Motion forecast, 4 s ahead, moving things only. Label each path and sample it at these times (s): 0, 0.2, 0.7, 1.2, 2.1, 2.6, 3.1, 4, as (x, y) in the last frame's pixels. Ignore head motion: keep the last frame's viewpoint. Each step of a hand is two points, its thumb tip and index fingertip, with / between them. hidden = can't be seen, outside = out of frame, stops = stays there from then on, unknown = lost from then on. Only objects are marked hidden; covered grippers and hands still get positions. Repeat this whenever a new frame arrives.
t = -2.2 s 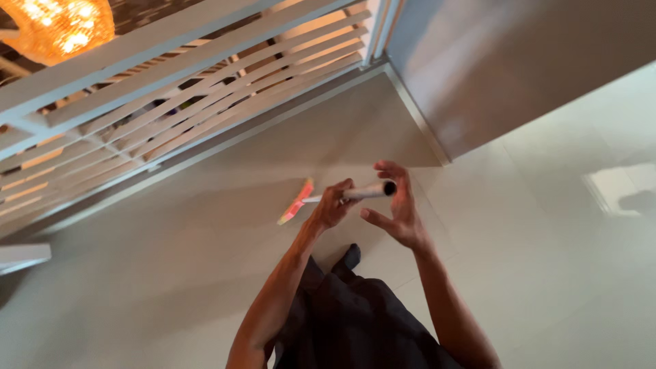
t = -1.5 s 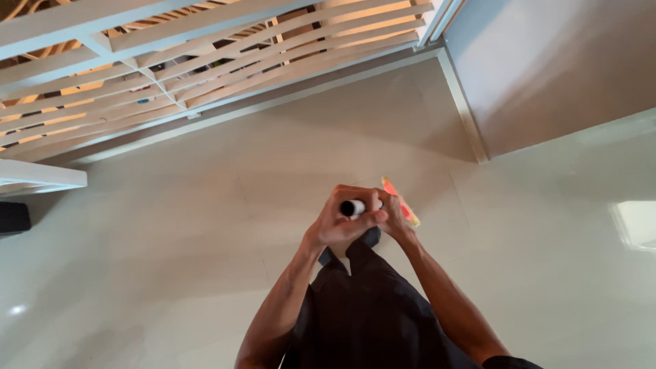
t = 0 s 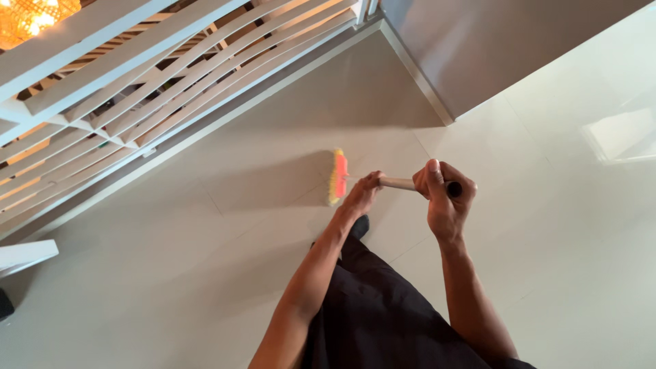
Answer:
broom with red head and yellow bristles: (373, 181) (397, 175) (368, 155) (446, 138) (355, 103) (424, 75) (351, 61) (417, 73)
left hand: (380, 185)/(383, 180) (405, 181)/(404, 177) (367, 165)/(367, 163) (439, 156)/(437, 153) (347, 124)/(349, 118) (422, 109)/(423, 104) (352, 88)/(352, 86) (415, 105)/(416, 98)
right hand: (436, 159)/(428, 192) (469, 149)/(460, 180) (481, 122)/(471, 152) (558, 87)/(544, 123) (443, 74)/(429, 98) (537, 14)/(514, 53) (444, 26)/(431, 51) outside/(513, 44)

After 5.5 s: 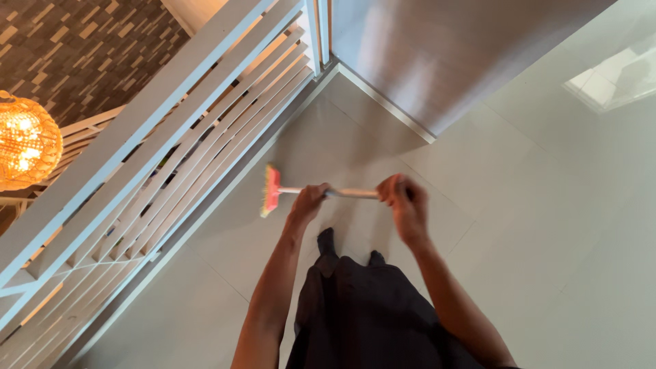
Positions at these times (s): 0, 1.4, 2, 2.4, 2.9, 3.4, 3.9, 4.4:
broom with red head and yellow bristles: (322, 192) (320, 156) (425, 141) (385, 137) (424, 142) (432, 131) (435, 141) (520, 142)
left hand: (327, 194)/(330, 192) (327, 166)/(329, 164) (425, 161)/(425, 156) (384, 153)/(382, 151) (422, 159)/(421, 155) (423, 148)/(420, 146) (426, 157)/(420, 152) (497, 164)/(494, 156)
right hand: (400, 175)/(390, 197) (395, 142)/(383, 166) (524, 90)/(509, 128) (495, 103)/(480, 133) (549, 102)/(528, 136) (582, 92)/(555, 126) (547, 110)/(530, 137) (649, 94)/(623, 130)

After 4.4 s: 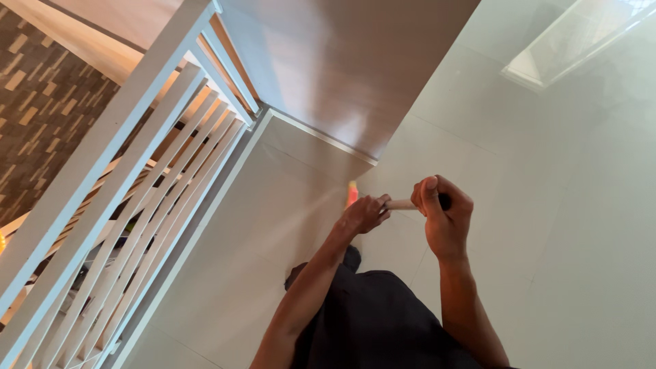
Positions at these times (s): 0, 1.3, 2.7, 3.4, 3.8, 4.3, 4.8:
broom with red head and yellow bristles: (381, 204) (396, 187) (292, 113) (287, 112) (291, 113) (266, 118) (297, 118)
left hand: (389, 212)/(386, 204) (404, 194)/(400, 190) (320, 141)/(320, 136) (317, 139)/(314, 135) (324, 142)/(323, 138) (291, 141)/(288, 137) (329, 145)/(328, 140)
right hand: (431, 176)/(427, 208) (490, 161)/(476, 195) (330, 57)/(326, 96) (309, 59)/(302, 92) (312, 49)/(310, 86) (307, 78)/(297, 106) (330, 60)/(323, 95)

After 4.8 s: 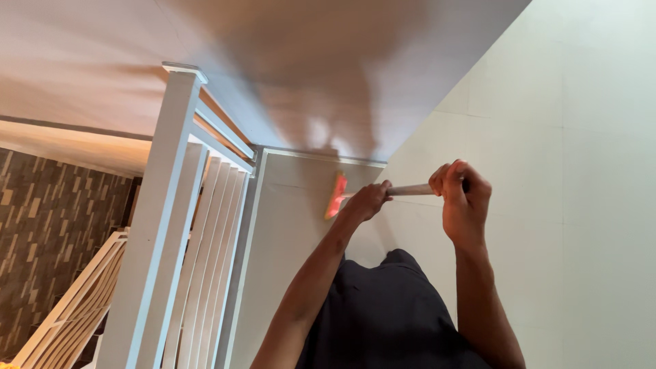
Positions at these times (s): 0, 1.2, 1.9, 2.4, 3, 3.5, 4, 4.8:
broom with red head and yellow bristles: (377, 193) (441, 198) (385, 205) (463, 200) (368, 194) (447, 196) (397, 188) (473, 205)
left hand: (393, 196)/(388, 189) (443, 198)/(435, 198) (385, 201)/(379, 204) (460, 201)/(453, 200) (366, 197)/(361, 193) (444, 199)/(439, 196) (391, 193)/(386, 188) (465, 206)/(457, 202)
right hand: (459, 158)/(452, 190) (547, 172)/(537, 203) (477, 186)/(466, 208) (578, 173)/(564, 204) (456, 175)/(446, 198) (546, 171)/(532, 199) (498, 169)/(485, 192) (611, 176)/(587, 206)

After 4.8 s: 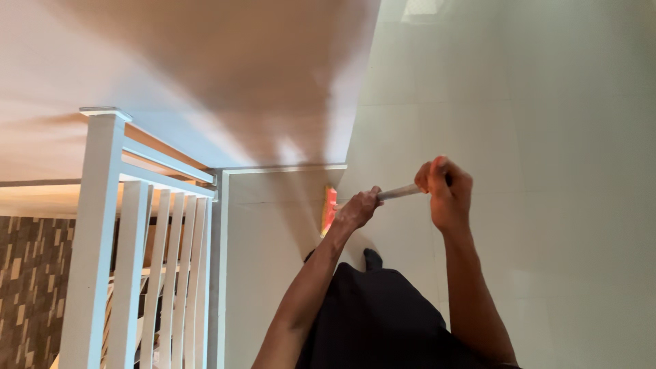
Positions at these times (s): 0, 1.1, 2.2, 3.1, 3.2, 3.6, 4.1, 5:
broom with red head and yellow bristles: (369, 200) (407, 209) (426, 213) (380, 270) (390, 272) (386, 301) (367, 317) (350, 333)
left hand: (382, 200)/(375, 197) (412, 207)/(406, 203) (425, 214)/(419, 209) (384, 261)/(376, 253) (394, 261)/(386, 255) (393, 284)/(385, 277) (374, 298)/(367, 291) (358, 308)/(350, 301)
right hand: (439, 157)/(435, 188) (488, 177)/(477, 204) (522, 186)/(509, 214) (454, 237)/(456, 266) (466, 248)/(468, 277) (483, 292)/(484, 318) (438, 306)/(441, 332) (416, 313)/(427, 337)

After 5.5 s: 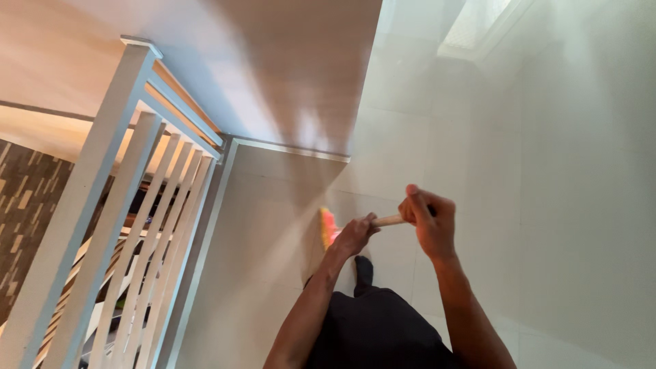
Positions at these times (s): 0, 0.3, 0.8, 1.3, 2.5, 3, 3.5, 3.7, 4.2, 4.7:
broom with red head and yellow bristles: (365, 224) (384, 208) (368, 188) (407, 171) (361, 169) (349, 189) (384, 158) (379, 164) (347, 198) (393, 149)
left hand: (379, 227)/(374, 221) (395, 214)/(389, 208) (371, 193)/(367, 195) (409, 183)/(402, 180) (371, 179)/(363, 176) (353, 191)/(344, 195) (387, 161)/(375, 165) (381, 169)/(370, 171) (348, 202)/(342, 203) (396, 153)/(386, 155)
right hand: (414, 186)/(421, 220) (461, 167)/(460, 202) (437, 147)/(435, 178) (491, 115)/(492, 147) (416, 96)/(423, 128) (378, 121)/(394, 144) (422, 80)/(440, 104) (421, 83)/(441, 106) (378, 136)/(392, 156) (428, 68)/(446, 95)

